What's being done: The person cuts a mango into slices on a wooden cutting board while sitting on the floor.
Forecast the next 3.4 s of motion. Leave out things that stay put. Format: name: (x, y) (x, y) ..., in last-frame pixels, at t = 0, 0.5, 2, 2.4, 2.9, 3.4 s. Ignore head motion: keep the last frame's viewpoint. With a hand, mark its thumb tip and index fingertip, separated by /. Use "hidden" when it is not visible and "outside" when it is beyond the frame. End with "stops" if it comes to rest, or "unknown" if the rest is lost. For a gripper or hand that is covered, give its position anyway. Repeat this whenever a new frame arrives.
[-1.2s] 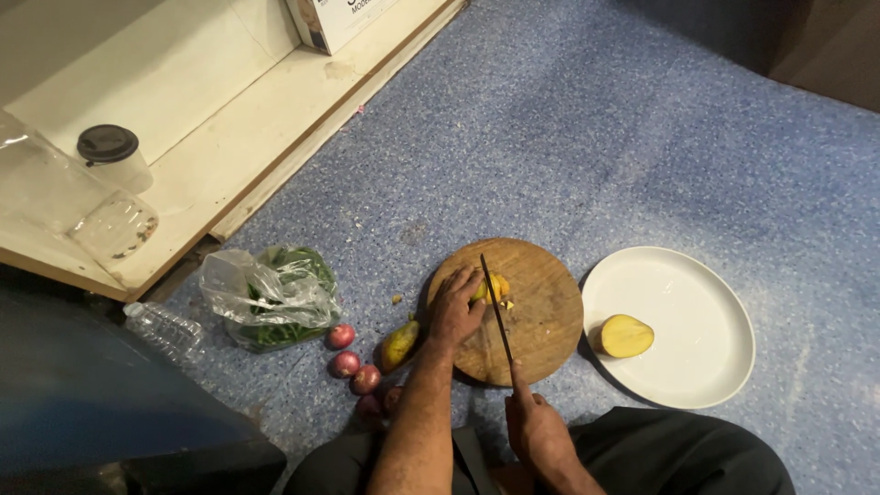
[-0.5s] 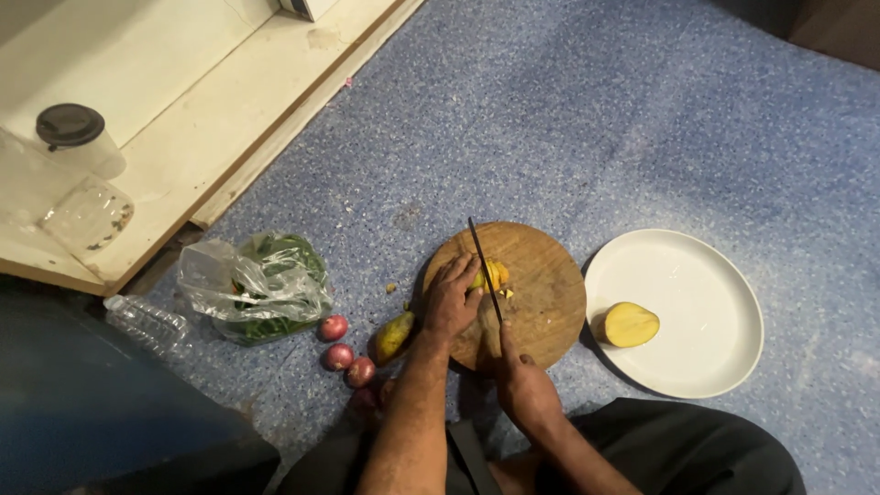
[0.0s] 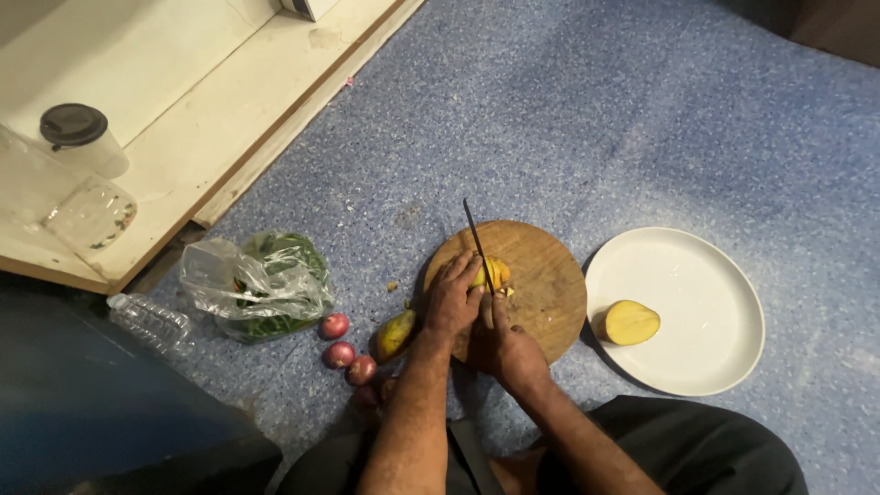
long kitchen knife: (485, 269) (494, 304) (501, 315) (502, 317) (501, 314) (490, 286)
right hand: (493, 339)/(486, 313) (507, 385)/(515, 333) (521, 410)/(514, 376) (524, 411)/(516, 378) (522, 407)/(513, 379) (505, 374)/(511, 319)

